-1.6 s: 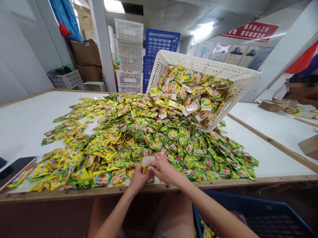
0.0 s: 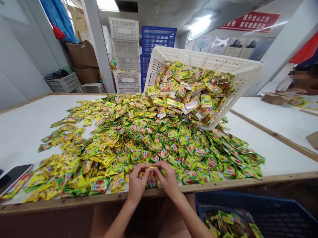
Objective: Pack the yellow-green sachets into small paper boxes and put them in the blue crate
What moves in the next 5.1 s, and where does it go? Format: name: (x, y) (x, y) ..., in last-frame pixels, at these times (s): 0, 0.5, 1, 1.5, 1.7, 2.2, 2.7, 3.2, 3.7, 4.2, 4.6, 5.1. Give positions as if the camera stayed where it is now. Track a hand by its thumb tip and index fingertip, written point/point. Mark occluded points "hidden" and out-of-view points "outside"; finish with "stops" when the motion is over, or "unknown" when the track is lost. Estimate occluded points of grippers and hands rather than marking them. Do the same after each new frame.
small yellow paper box: (152, 177) (152, 178) (228, 206) hidden hidden hidden hidden hidden hidden hidden hidden hidden
small yellow paper box: (173, 103) (173, 103) (173, 103) (173, 103) (173, 103) (163, 111) (127, 166) (109, 175) (113, 171) (130, 176) (122, 173) (126, 174)
bunch of yellow-green sachets: hidden hidden hidden hidden hidden hidden hidden hidden hidden (143, 169) (152, 170) (150, 171)
left hand: (149, 169)/(150, 167) (150, 173)/(150, 171) (156, 235)/(153, 204) unknown
right hand: (156, 168)/(153, 167) (156, 172)/(154, 171) (228, 199)/(224, 194) (181, 144)/(178, 142) (172, 118)/(172, 115) (168, 121)/(164, 117) (141, 167)/(134, 167) (123, 159)/(124, 154) (147, 166)/(145, 163) (139, 171)/(140, 171) (150, 169)/(151, 175) (149, 170)/(151, 176)

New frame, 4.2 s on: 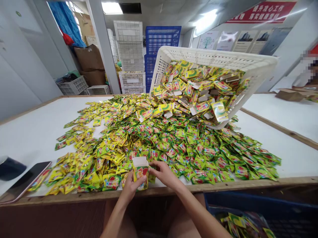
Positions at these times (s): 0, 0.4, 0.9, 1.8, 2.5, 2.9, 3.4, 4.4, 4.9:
small yellow paper box: (141, 174) (134, 171) (137, 172) (151, 177) (153, 177) (159, 178) (155, 177) (154, 171) (154, 173)
bunch of yellow-green sachets: (153, 168) (162, 169) (160, 171) (165, 171) (163, 171) (169, 164) (171, 166) (157, 163) (155, 162)
left hand: (145, 176)/(146, 172) (142, 174)/(144, 169) (144, 174)/(144, 172) (153, 176)/(156, 173) (153, 177)/(155, 171) (159, 180)/(159, 177) (157, 176)/(160, 174) (163, 176)/(161, 176) (161, 174)/(161, 176)
right hand: (149, 170)/(149, 170) (160, 168)/(161, 174) (159, 169)/(161, 175) (167, 170)/(166, 170) (163, 176)/(165, 174) (167, 167)/(168, 166) (170, 162)/(169, 160) (159, 167)/(159, 169) (156, 167)/(156, 165)

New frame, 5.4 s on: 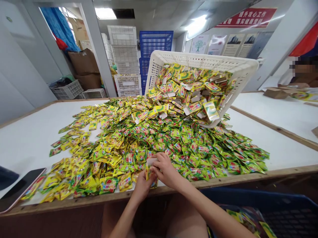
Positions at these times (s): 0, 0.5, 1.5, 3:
left hand: (157, 173)/(156, 172) (156, 172)/(150, 162) (152, 171)/(153, 168) (151, 171)/(152, 168)
right hand: (152, 166)/(153, 169) (162, 167)/(161, 163) (156, 170)/(154, 168) (155, 169)/(153, 169)

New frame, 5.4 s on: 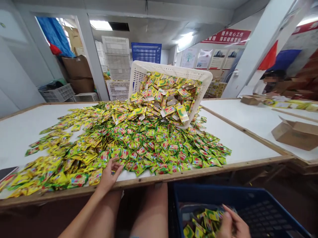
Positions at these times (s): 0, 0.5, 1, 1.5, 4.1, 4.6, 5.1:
small yellow paper box: (182, 113) (182, 113) (182, 113) (182, 113) (182, 113) (182, 112) (154, 127)
right hand: (221, 209)/(218, 202) (166, 157)/(164, 157) (165, 158)/(164, 158) (165, 158)/(164, 158) (169, 148)/(168, 149) (180, 119)/(180, 119) (161, 136)/(157, 133)

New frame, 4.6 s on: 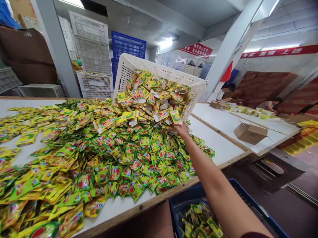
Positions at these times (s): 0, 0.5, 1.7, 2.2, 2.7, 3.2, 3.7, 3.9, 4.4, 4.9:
small yellow paper box: (176, 118) (152, 137) outside outside outside outside (83, 225) (94, 217) (97, 215) (100, 206)
bunch of yellow-green sachets: hidden hidden hidden hidden (91, 199) (114, 173) (116, 182) (117, 188) (119, 190) (128, 190)
right hand: (175, 125)/(175, 125) (163, 148)/(158, 145) (72, 226)/(77, 214) (68, 236)/(77, 210) (97, 198)/(97, 195) (111, 176)/(111, 166) (112, 183)/(113, 181) (114, 183)/(115, 186) (115, 194)/(115, 188) (129, 192)/(128, 187)

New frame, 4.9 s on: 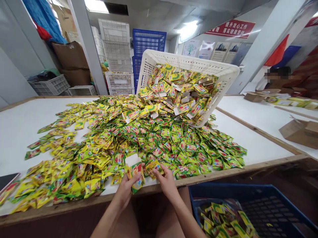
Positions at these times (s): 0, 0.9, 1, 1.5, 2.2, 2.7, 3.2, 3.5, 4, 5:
small yellow paper box: (135, 173) (143, 169) (144, 169) (143, 170) stops
bunch of yellow-green sachets: (154, 168) (154, 152) (150, 154) (143, 160) hidden hidden hidden hidden hidden hidden
green sachet: hidden hidden hidden hidden hidden (154, 154) (148, 160) (146, 162) hidden hidden
left hand: (141, 171)/(143, 164) (150, 170)/(150, 167) (151, 170)/(151, 168) (151, 173)/(151, 175) (149, 171)/(150, 170) (151, 173)/(151, 171) (152, 174)/(151, 173) (152, 174)/(151, 174) (149, 170)/(151, 170) (143, 172)/(139, 164)
right hand: (155, 169)/(153, 166) (153, 155)/(153, 150) (150, 156)/(149, 151) (148, 165)/(147, 164) (145, 162)/(144, 159) (153, 151)/(153, 151) (147, 162)/(146, 159) (149, 161)/(148, 159) (145, 162)/(143, 157) (150, 168)/(150, 166)

